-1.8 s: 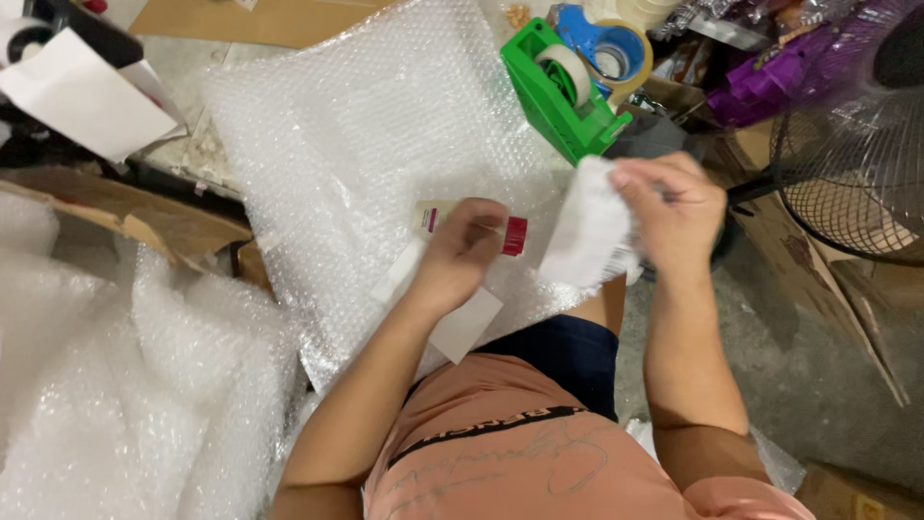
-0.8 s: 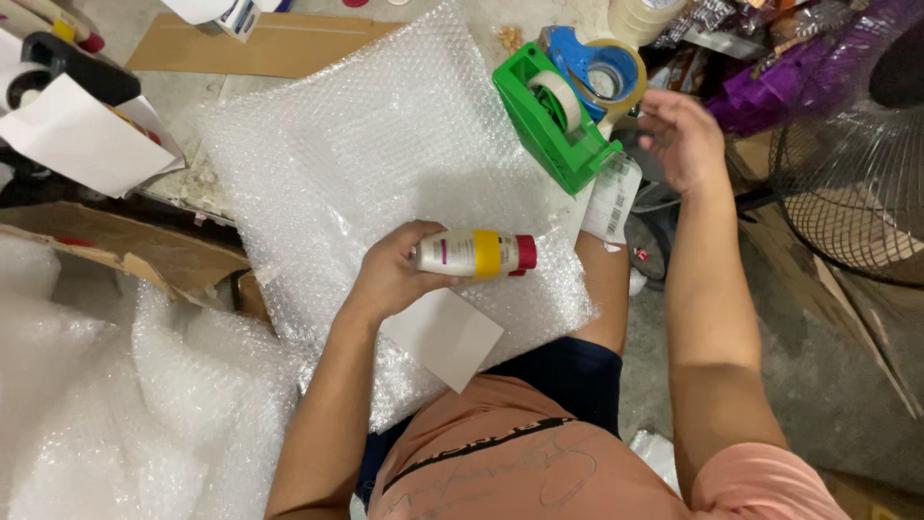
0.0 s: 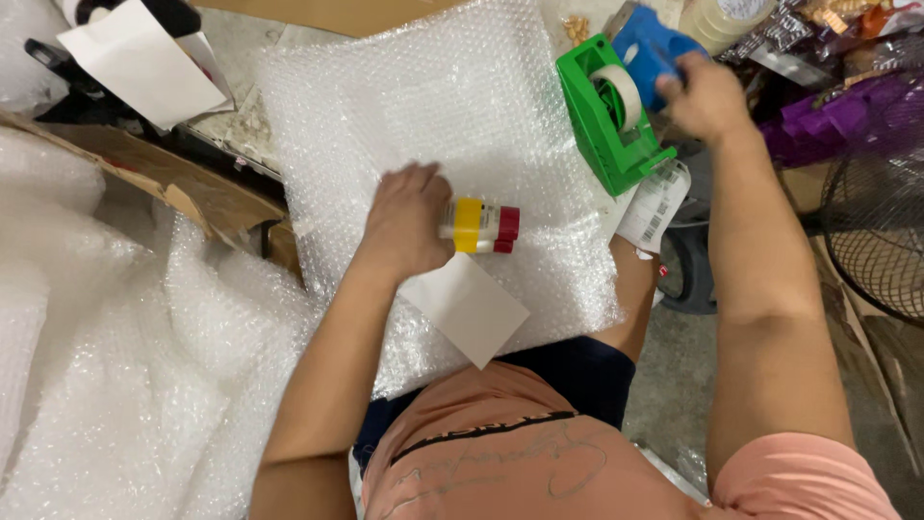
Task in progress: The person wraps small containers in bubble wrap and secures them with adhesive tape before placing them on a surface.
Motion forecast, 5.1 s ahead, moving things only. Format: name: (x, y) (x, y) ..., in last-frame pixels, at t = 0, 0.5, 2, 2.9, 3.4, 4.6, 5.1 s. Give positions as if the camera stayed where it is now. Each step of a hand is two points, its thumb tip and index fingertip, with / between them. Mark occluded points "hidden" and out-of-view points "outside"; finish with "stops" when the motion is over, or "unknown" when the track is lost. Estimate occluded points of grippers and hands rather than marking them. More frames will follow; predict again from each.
pair of white bottles with red caps and yellow band: (469, 225) (458, 190) (404, 321) (529, 320) (492, 338) (427, 297) (474, 185)
blue handheld tape dispenser: (653, 55) (768, 93) (845, 160) (709, 212) (753, 203) (659, 49) (657, 72)
left hand: (449, 237)/(450, 188) (469, 227)/(465, 178) (388, 308)/(435, 276) (548, 296)/(565, 271) (495, 335)/(521, 298) (442, 340)/(371, 209) (475, 230)/(431, 149)
right hand: (660, 92)/(675, 76) (883, 78)/(807, 87) (820, 108)/(778, 142) (771, 129)/(727, 153) (818, 136)/(764, 157) (663, 72)/(692, 45) (533, 191)/(514, 158)

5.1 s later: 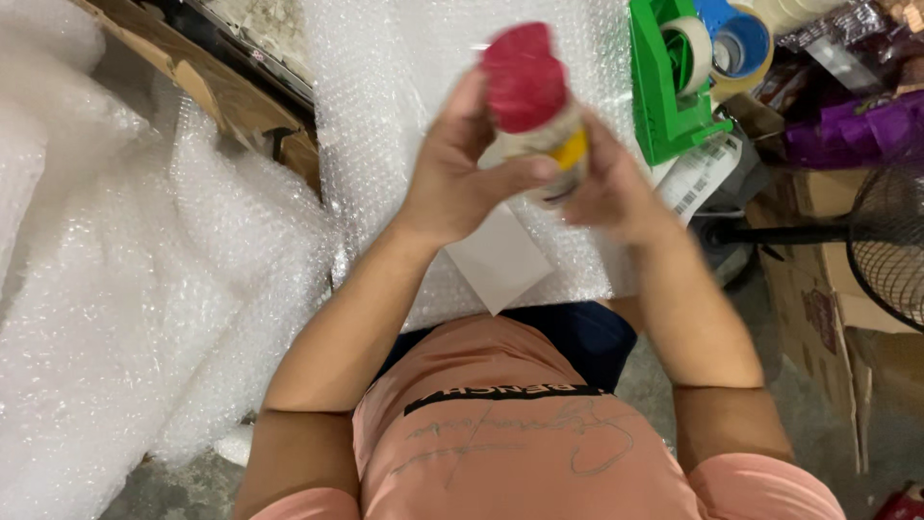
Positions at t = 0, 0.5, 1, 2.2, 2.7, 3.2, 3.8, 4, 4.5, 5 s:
pair of white bottles with red caps and yellow band: (537, 123) (690, 163) (527, 182) (480, 160) (478, 98) (512, 67) outside outside (535, 145) (561, 153)
small white paper card: (498, 260) (501, 195) (479, 207) hidden hidden hidden hidden hidden hidden hidden
small bubble wrap sheet: (448, 101) (448, 101) (477, 174) (481, 142) (478, 80) (516, 38) outside outside (557, 131) (593, 139)
left hand: (540, 168)/(507, 69) (477, 197)/(466, 184) (468, 290)/(471, 265) (474, 136)/(458, 139) (466, 74)/(447, 86) (531, 89)/(510, 9) (519, 48)/outside (499, 29)/outside (533, 160)/(534, 105) (528, 185)/(534, 131)
right hand: (592, 143)/(577, 104) (644, 213)/(648, 155) (538, 219)/(539, 149) (476, 202)/(493, 131) (493, 65)/(510, 85) (542, 61)/(550, 47) (496, 157)/(498, 151) (500, 150)/(501, 141) (524, 186)/(518, 181) (695, 103)/(701, 110)

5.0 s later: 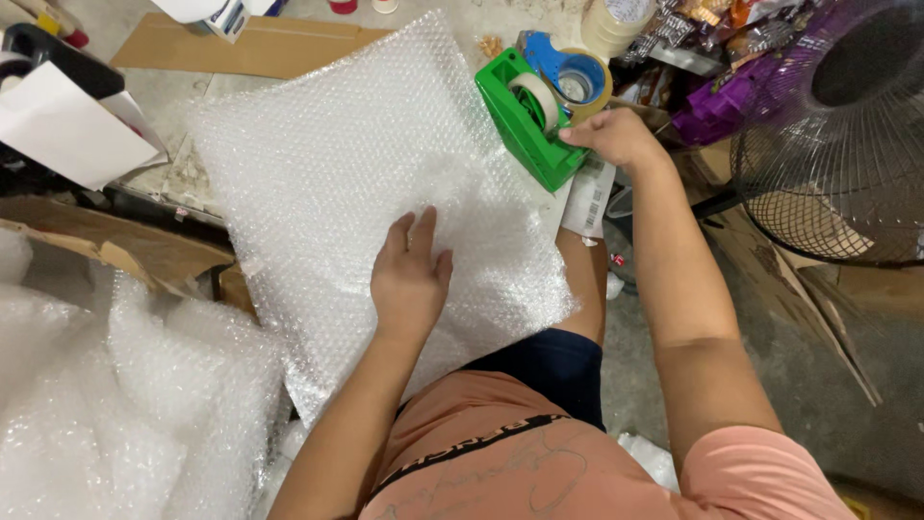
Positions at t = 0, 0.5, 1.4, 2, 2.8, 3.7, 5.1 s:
pair of white bottles with red caps and yellow band: (459, 217) (460, 207) (429, 214) (439, 237) (426, 277) (441, 243) (432, 256)
blue handheld tape dispenser: (569, 72) (569, 72) (569, 72) (569, 72) (569, 72) (577, 37) (520, 289)
small bubble wrap sheet: (462, 209) (462, 200) (430, 205) (436, 230) (425, 275) (442, 242) (431, 253)
left hand: (443, 252)/(427, 208) (452, 249)/(425, 202) (445, 263)/(381, 203) (431, 289)/(359, 225) (450, 308)/(398, 235) (460, 262)/(413, 184) (464, 269)/(332, 194)
right hand: (571, 127)/(579, 130) (590, 157)/(600, 164) (439, 237)/(462, 246) (473, 268)/(487, 208) (448, 270)/(470, 230) (585, 36)/outside (557, 311)/(521, 223)

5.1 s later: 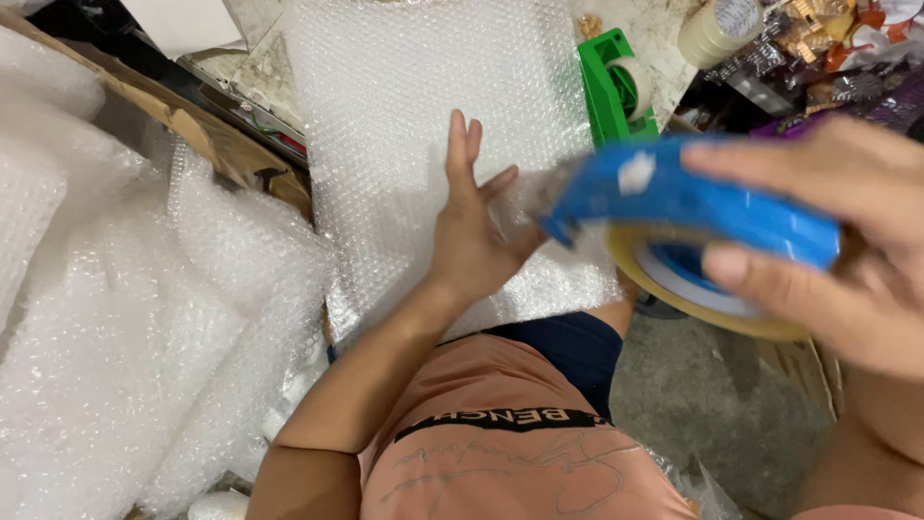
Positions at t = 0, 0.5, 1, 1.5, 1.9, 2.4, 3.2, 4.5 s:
pair of white bottles with red caps and yellow band: (523, 205) (494, 185) (446, 175) (489, 178) (552, 216) (530, 210) (513, 229) (488, 208)
blue handheld tape dispenser: (700, 224) (640, 272) (612, 134) (522, 104) (522, 104) (522, 104) (522, 104) (617, 221)
small bubble wrap sheet: (523, 202) (494, 183) (446, 174) (492, 178) (564, 205) (531, 203) (512, 225) (490, 205)
left hand: (545, 228)/(450, 115) (487, 188)/(382, 92) (426, 182)/(422, 130) (405, 256)/(388, 173) (537, 327)/(499, 227) (538, 274)/(457, 171) (526, 265)/(501, 218) (512, 213)/(485, 158)
right hand: (694, 266)/(681, 176) (644, 304)/(638, 236) (611, 190)/(586, 142) (533, 216)/(554, 136) (560, 271)/(648, 116) (538, 261)/(593, 158) (532, 254)/(558, 231) (612, 241)/(607, 164)

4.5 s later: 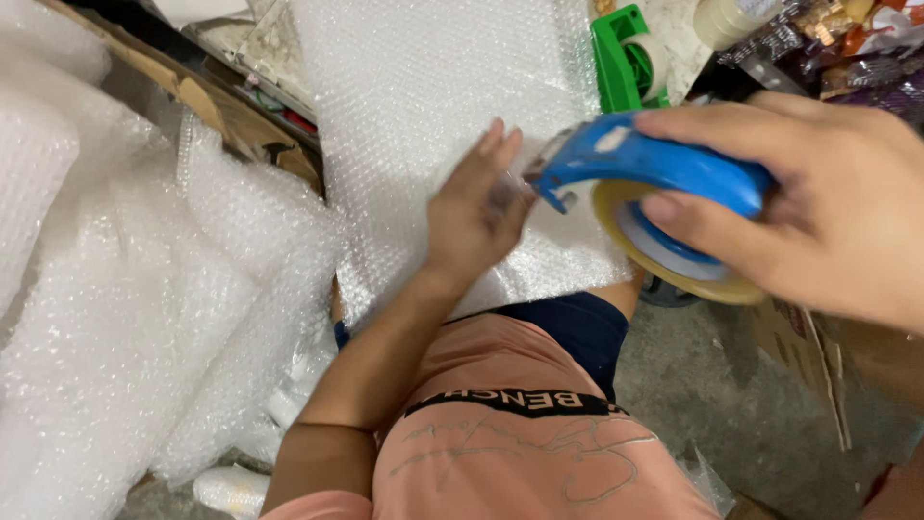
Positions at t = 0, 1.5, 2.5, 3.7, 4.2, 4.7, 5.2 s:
pair of white bottles with red caps and yellow band: (514, 185) (473, 143) (466, 158) (546, 178) (546, 178) (546, 178) (525, 179)
blue handheld tape dispenser: (661, 195) (651, 232) (542, 91) stops
white barcode label: (707, 168) (707, 168) (707, 168) (714, 164) (737, 170) (650, 210) (574, 205)
small bubble wrap sheet: (515, 182) (474, 142) (472, 155) (564, 173) (564, 173) (564, 173) (530, 174)
left hand: (537, 191)/(515, 133) (471, 129)/(362, 34) (452, 168)/(439, 111) (532, 204)/(525, 186) (577, 248)/(567, 215) (566, 205)/(564, 202) (511, 188)/(489, 151)
right hand: (648, 218)/(647, 140) (647, 261)/(649, 177) (517, 154)/(483, 132) (713, 199)/(733, 169) (740, 196)/(774, 167) (587, 282)/(590, 239) (546, 209)/(547, 184)

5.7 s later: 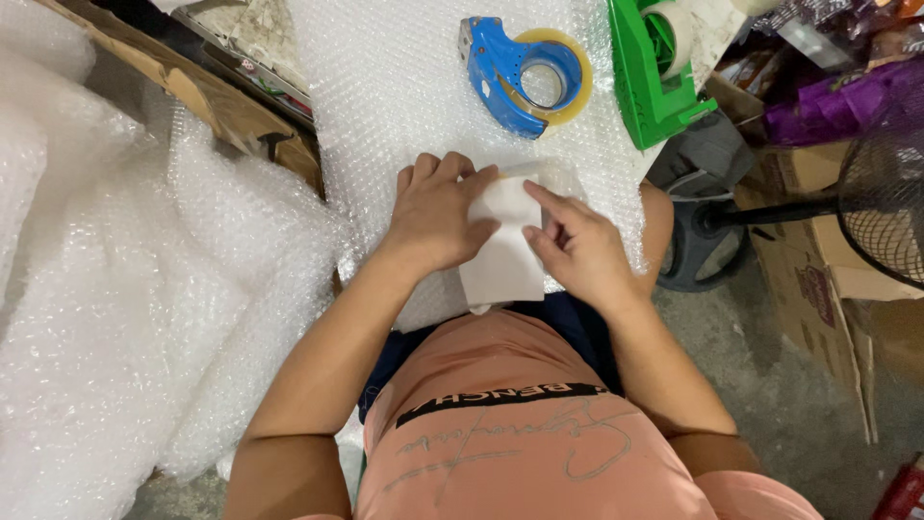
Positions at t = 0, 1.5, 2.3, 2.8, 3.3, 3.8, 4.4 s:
pair of white bottles with red caps and yellow band: (513, 191) (557, 193) (554, 182) (547, 186) (769, 294) (654, 315) hidden
white barcode label: (504, 243) (565, 182) (563, 173) (551, 171) (783, 303) (658, 317) hidden
small bubble wrap sheet: (520, 188) (574, 192) (568, 178) (560, 185) (794, 293) (664, 316) hidden
left hand: (494, 221)/(493, 174) (505, 250)/(530, 202) (511, 240)/(535, 207) (513, 240)/(529, 195) (630, 339)/(665, 265) (618, 372)/(647, 348) (482, 179)/(474, 139)
right hand: (536, 231)/(536, 186) (701, 96)/(703, 104) (694, 148)/(700, 155) (567, 221)/(602, 226) (821, 345)/(776, 304) (632, 328)/(626, 327) (554, 167)/(572, 131)

